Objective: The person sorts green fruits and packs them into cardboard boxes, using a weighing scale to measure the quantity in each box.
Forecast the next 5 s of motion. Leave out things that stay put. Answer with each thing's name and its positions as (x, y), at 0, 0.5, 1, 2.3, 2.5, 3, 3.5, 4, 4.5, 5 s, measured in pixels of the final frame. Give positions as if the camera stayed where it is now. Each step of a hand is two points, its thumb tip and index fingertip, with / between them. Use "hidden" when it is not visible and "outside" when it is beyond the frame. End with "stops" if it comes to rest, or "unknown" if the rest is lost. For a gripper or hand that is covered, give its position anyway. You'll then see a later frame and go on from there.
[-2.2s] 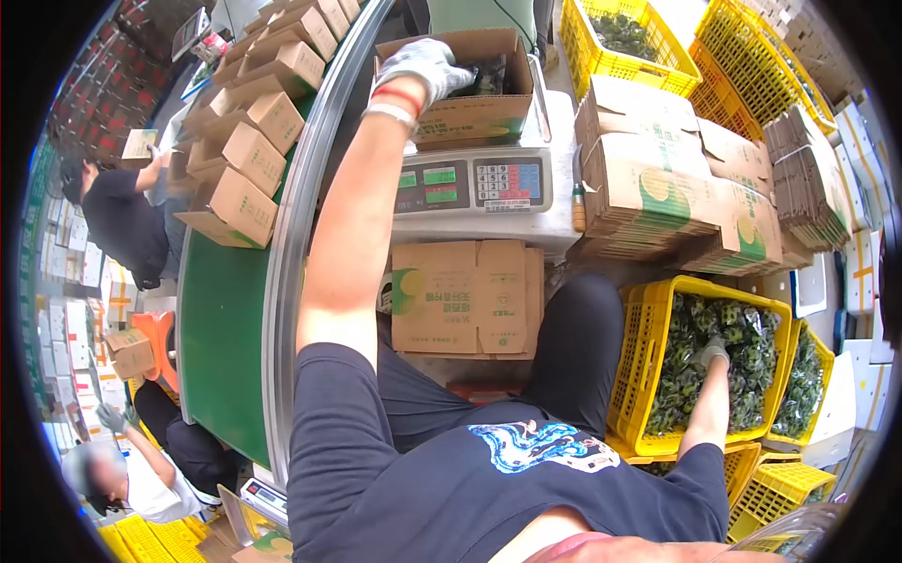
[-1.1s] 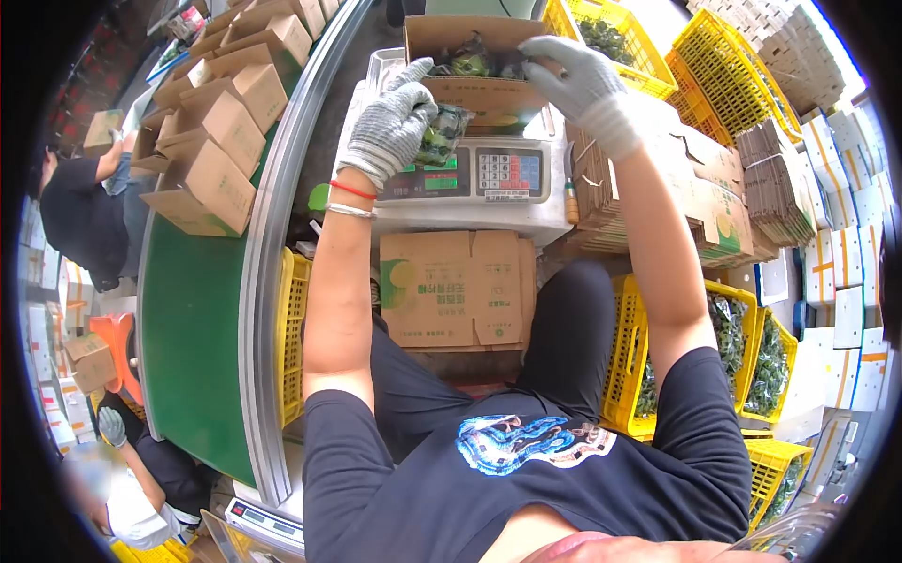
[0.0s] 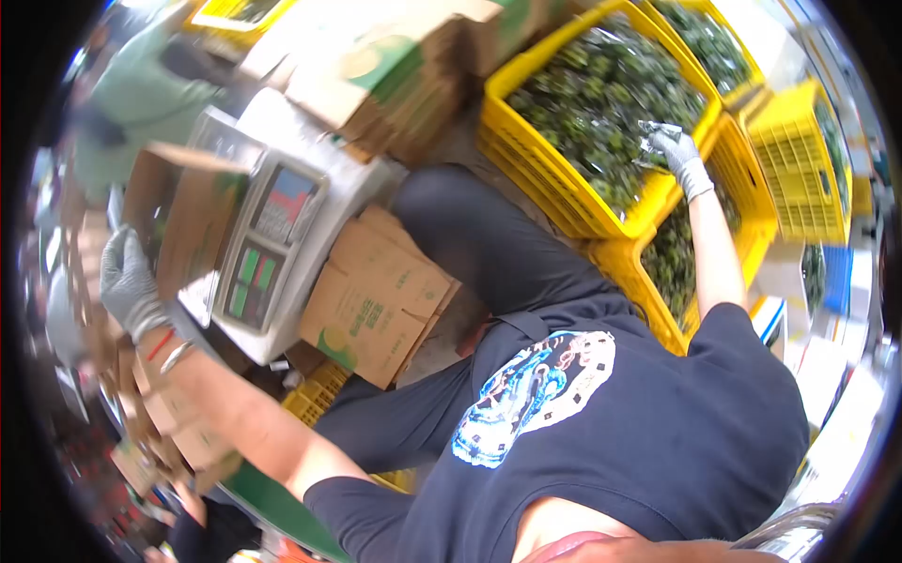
printed cardboard box: (183, 218) (183, 218) (183, 218) outside outside hidden hidden hidden hidden hidden
printed cardboard box: (378, 300) (378, 300) (378, 300) (378, 300) (378, 300) (367, 307) (372, 298) (361, 305) (370, 323) (361, 330)
plastic-wrapped green lime: (653, 141) (690, 205) hidden hidden hidden hidden hidden hidden hidden hidden
left hand: (135, 236)/(134, 232) (131, 244)/(128, 241) (138, 313)/(132, 300) (278, 475)/(271, 517) (252, 470)/(248, 497) (270, 372)/(251, 392) (330, 344)/(333, 340) (351, 401)/(320, 396) (411, 389)/(398, 376) (343, 347)/(296, 375)
right hand: (652, 136)/(645, 128) (679, 195)/(679, 200) (298, 148)/(257, 98) (303, 483)/(248, 456) (315, 444)/(276, 436) (382, 283)/(368, 226) (376, 268)/(363, 214) (345, 257)/(346, 200) (370, 288)/(332, 219) (369, 316)/(301, 296)

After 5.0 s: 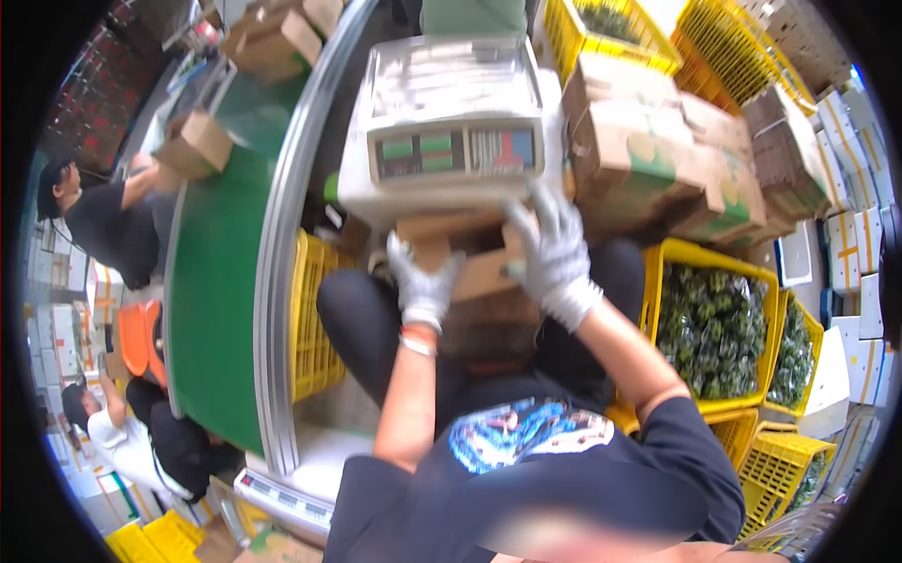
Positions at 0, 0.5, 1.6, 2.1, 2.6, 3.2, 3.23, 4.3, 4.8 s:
printed cardboard box: (465, 267) (482, 273) (507, 213) (688, 369) (671, 374) (679, 348) (676, 348) (670, 366) (670, 323)
handful of wrapped limes: hidden hidden hidden hidden (680, 467) (686, 362) (685, 363) hidden hidden
handful of wrapped limes: hidden hidden hidden hidden hidden hidden hidden (686, 456) (672, 350)
left hand: (460, 259)/(403, 234) (448, 258)/(425, 236) (499, 202)/(495, 144) (706, 350)/(701, 343) (693, 352)/(694, 347) (684, 324)/(697, 331) (682, 323)/(695, 330) (686, 335)/(689, 335) (665, 304)/(676, 307)
right hand: (511, 262)/(513, 206) (532, 255)/(541, 216) (626, 462)/(646, 470) (594, 459)/(601, 450) (681, 466)/(693, 455) (610, 448)/(638, 428) (612, 444)/(641, 427) (670, 450)/(697, 451) (654, 447)/(665, 434)

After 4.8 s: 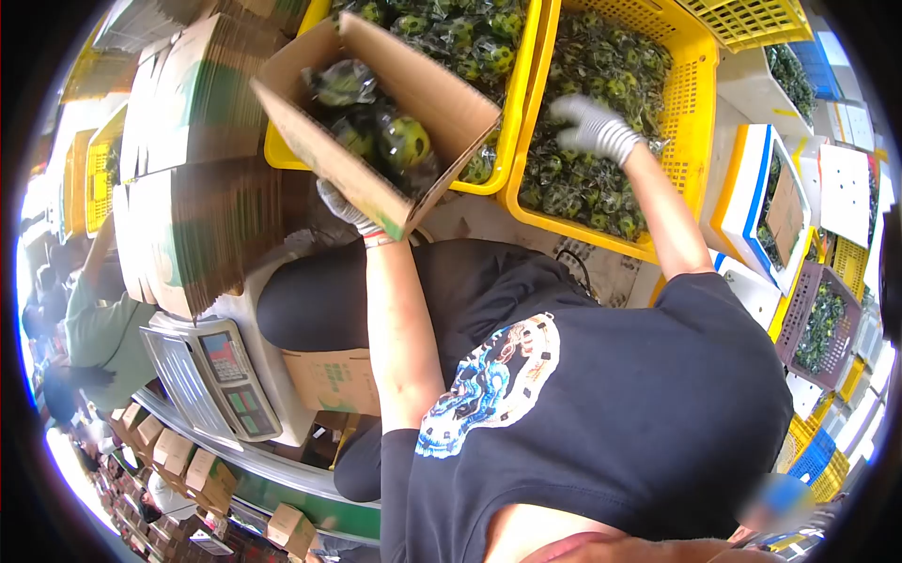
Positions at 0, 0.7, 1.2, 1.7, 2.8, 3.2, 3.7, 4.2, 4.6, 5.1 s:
printed cardboard box: (376, 121) (312, 177) (372, 129) (326, 143) (172, 417) stops
handful of wrapped limes: (399, 142) (348, 182) hidden hidden hidden hidden hidden hidden hidden hidden
handful of wrapped limes: hidden hidden (543, 66) (328, 160) (167, 420) (167, 420) hidden hidden hidden hidden
plastic-wrapped green lime: hidden hidden hidden hidden hidden hidden hidden hidden (172, 438) (204, 494)
left hand: (319, 186)/(336, 143) (303, 225)/(316, 174) (293, 214)/(310, 154) (258, 279)/(248, 222) (196, 483)/(192, 476) (228, 512)/(222, 503) (199, 479)/(189, 472) (172, 423)/(170, 426) (165, 451)/(165, 446) (210, 501)/(197, 494)
right hand: (565, 152)/(551, 124) (548, 139)/(552, 99) (472, 169)/(437, 57) (529, 189)/(493, 110) (196, 372)/(159, 365) (384, 148)/(370, 95) (357, 128)/(354, 95) (409, 111)/(401, 85) (370, 138)/(365, 103) (321, 101)/(313, 71)

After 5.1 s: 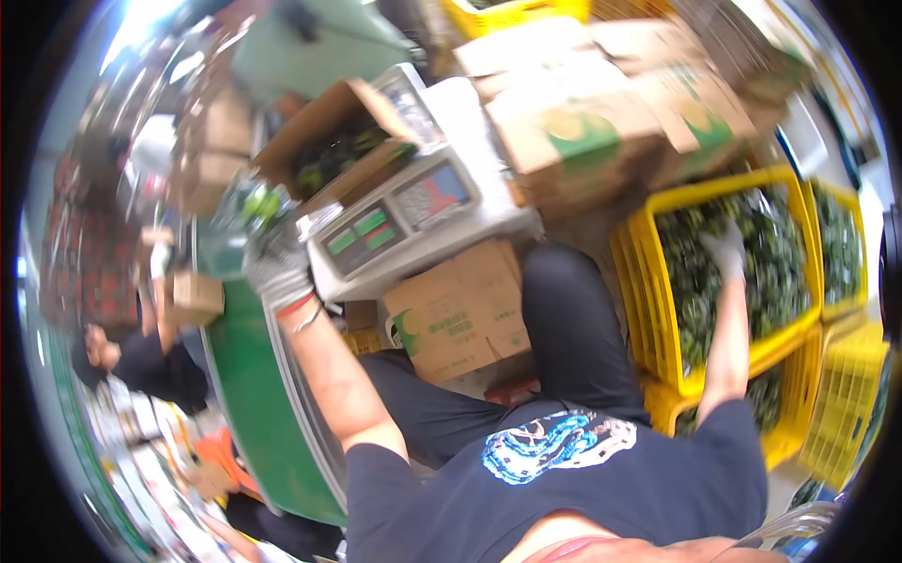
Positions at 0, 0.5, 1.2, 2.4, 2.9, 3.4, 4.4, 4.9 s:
printed cardboard box: (335, 148) (335, 148) (335, 148) (339, 145) (347, 103) (342, 120) (228, 259) (219, 274)
plastic-wrapped green lime: (259, 205) (263, 197) (631, 176) hidden hidden hidden hidden hidden
plastic-wrapped green lime: hidden (321, 127) (303, 187) hidden hidden hidden hidden hidden
left hand: (255, 219)/(253, 192) (251, 217)/(262, 190) (217, 266)/(215, 245) (288, 174)/(268, 162) (292, 123)/(284, 122) (285, 133)/(298, 135) (235, 282)/(209, 311) (238, 329)/(221, 336)
right hand: (705, 236)/(719, 217) (343, 147)/(326, 89) (638, 179)/(643, 146) (330, 139)/(326, 115) (376, 108)/(362, 54) (378, 127)/(365, 83) (250, 251)/(247, 243) (308, 324)/(293, 296)

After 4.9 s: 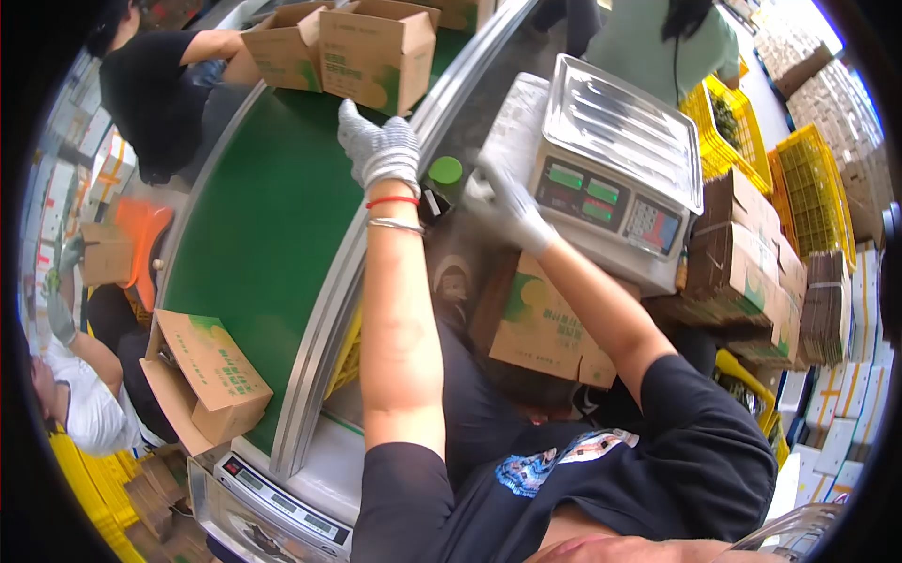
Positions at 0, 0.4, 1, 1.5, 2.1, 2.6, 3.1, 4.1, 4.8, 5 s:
printed cardboard box: (557, 324) (565, 318) (590, 329) (605, 340) (602, 327) (611, 335) (658, 366) (698, 459) (697, 439) (686, 434)
handful of wrapped limes: hidden hidden hidden hidden hidden hidden hidden (634, 511) (705, 445) (695, 437)
left hand: (393, 123)/(348, 106) (528, 286)/(503, 280) (525, 314)/(529, 306) (593, 381)/(609, 347) (583, 339)/(562, 318) (600, 326)/(576, 291) (648, 346)/(664, 328) (727, 451)/(716, 442) (713, 424)/(708, 426) (707, 415)/(701, 416)
right hand: (469, 204)/(477, 162) (606, 336)/(636, 318) (671, 337)/(684, 317) (640, 351)/(671, 301) (646, 355)/(669, 325) (660, 354)/(679, 321) (707, 388)/(728, 372) (637, 506)/(630, 513) (705, 525)/(707, 528) (636, 526)/(649, 533)

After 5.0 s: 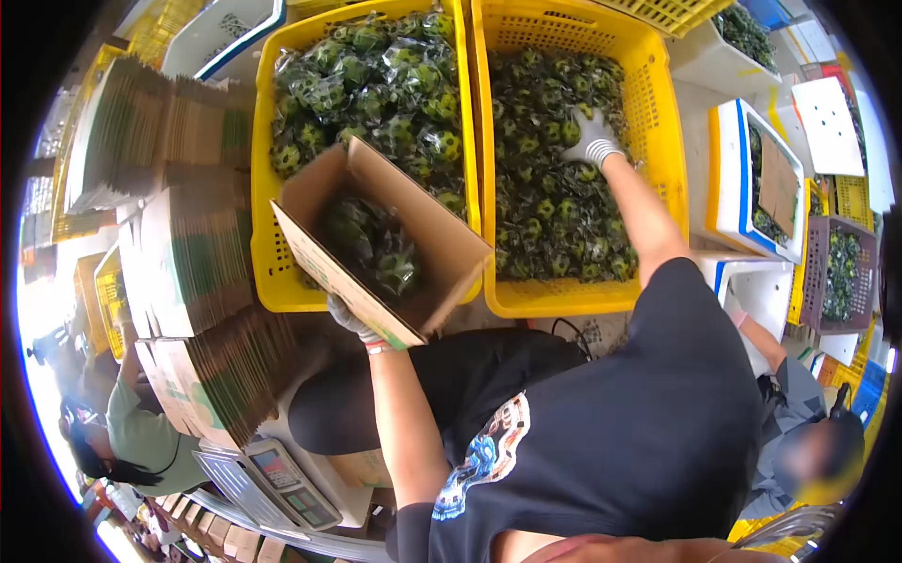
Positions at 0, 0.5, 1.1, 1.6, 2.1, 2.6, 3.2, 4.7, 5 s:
printed cardboard box: (378, 239) (392, 235) (386, 239) (417, 229) (373, 240) (348, 258) (346, 273) (237, 543) (243, 524)
handful of wrapped limes: hidden hidden hidden (561, 141) (375, 218) (358, 273) hidden hidden hidden
left hand: (327, 298)/(339, 261) (334, 296)/(347, 260) (327, 297)/(339, 259) (349, 275)/(363, 237) (323, 300)/(338, 251) (327, 307)/(341, 250) (308, 332)/(312, 279) outside (266, 561)/outside
right hand: (563, 157)/(571, 109) (556, 171)/(548, 139) (583, 169)/(567, 145) (560, 166)/(537, 129) (578, 187)/(600, 147) (566, 193)/(578, 158) (360, 381)/(286, 336) (252, 496)/(196, 491) (244, 473)/(210, 475)

